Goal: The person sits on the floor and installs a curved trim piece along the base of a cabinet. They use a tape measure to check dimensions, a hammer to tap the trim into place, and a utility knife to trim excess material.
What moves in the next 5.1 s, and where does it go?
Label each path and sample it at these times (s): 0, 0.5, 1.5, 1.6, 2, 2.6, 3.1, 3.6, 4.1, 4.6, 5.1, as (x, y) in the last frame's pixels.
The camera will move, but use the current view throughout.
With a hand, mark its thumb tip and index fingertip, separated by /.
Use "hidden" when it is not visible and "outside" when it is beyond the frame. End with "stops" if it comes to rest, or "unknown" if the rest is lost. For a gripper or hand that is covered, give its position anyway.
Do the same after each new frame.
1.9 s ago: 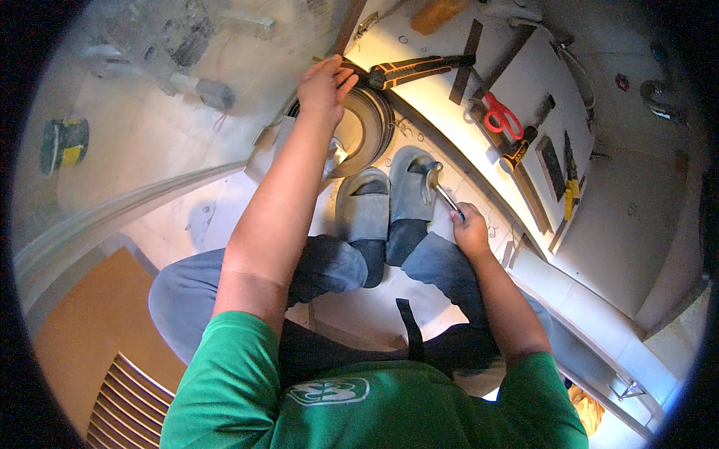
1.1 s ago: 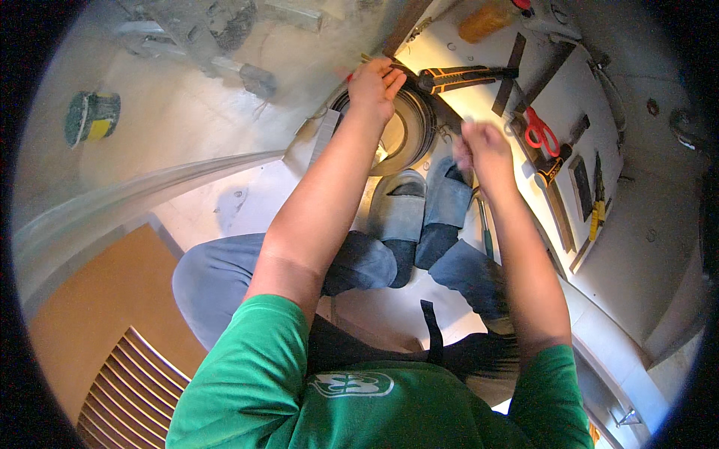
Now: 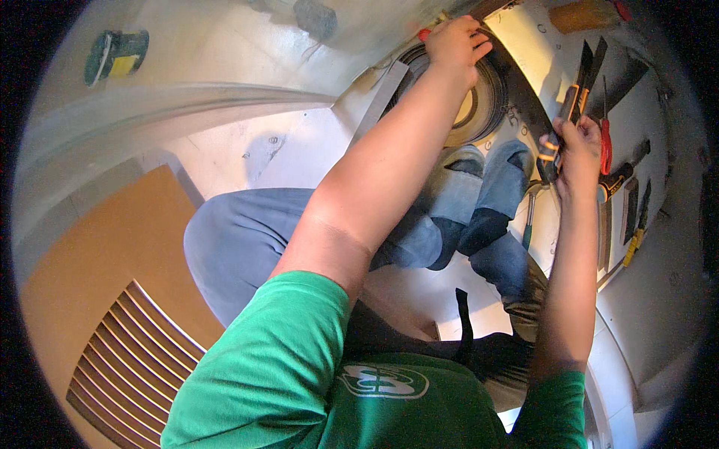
large black and orange utility knife: (570, 112) (553, 109) (550, 118) (551, 115) (547, 114) (541, 115) (545, 122) (544, 124) (547, 126) (556, 116) hidden
dark brown trim strip: (497, 47) (496, 37) (496, 38) (496, 38) (493, 33) (493, 36) (493, 37) (492, 36) (492, 36) (489, 36) (484, 34)
right hand: (558, 117)/(571, 114) (553, 114)/(558, 93) (534, 77)/(539, 68) (530, 76)/(533, 68) (520, 68)/(524, 59) (515, 65)/(517, 53) (509, 50)/(518, 53) (508, 42)/(519, 52) (508, 39)/(514, 45) (504, 36)/(511, 42) (497, 43)/(497, 34)

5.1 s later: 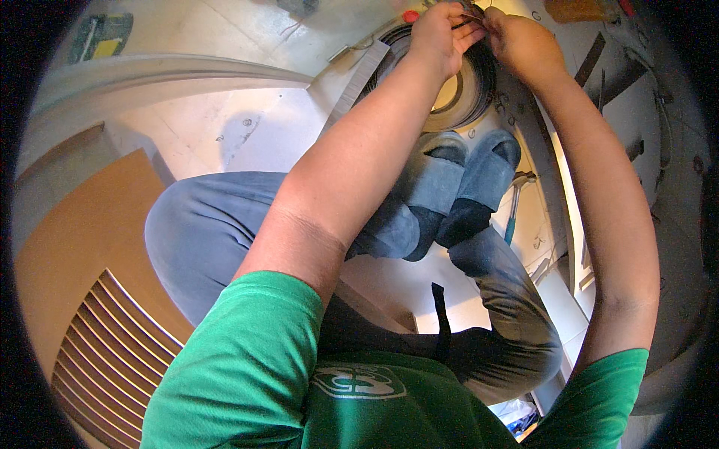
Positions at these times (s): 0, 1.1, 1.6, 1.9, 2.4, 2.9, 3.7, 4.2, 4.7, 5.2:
large black and orange utility knife: hidden (547, 103) (470, 8) (472, 7) hidden hidden (513, 22) (541, 193) (556, 194) (577, 96)
left hand: (456, 5)/(463, 7) (453, 7)/(464, 7) (454, 8)/(462, 6) (453, 7)/(462, 4) (455, 2)/(463, 0) outside/(463, 4) outside/(458, 0) (437, 26)/(440, 26) (449, 40)/(443, 35) (457, 1)/outside
right hand: (488, 28)/(489, 19) (488, 17)/(482, 9) (486, 28)/(483, 20) (489, 24)/(485, 15) (487, 26)/(483, 20) (492, 27)/(488, 20) (512, 30)/(520, 32) (538, 141)/(548, 156) (582, 132)/(571, 149) (550, 19)/(549, 23)

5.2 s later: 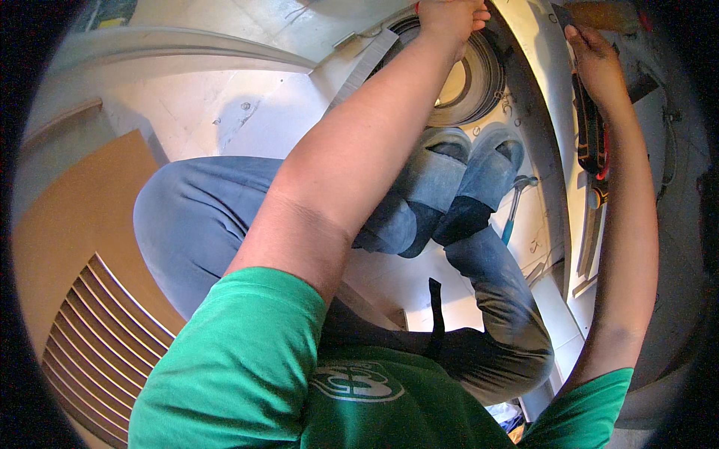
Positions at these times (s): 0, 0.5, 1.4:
large black and orange utility knife: (586, 103) (578, 99) (558, 50)
right hand: (566, 24)/(564, 28) (553, 23)/(551, 23) (554, 64)/(566, 46)

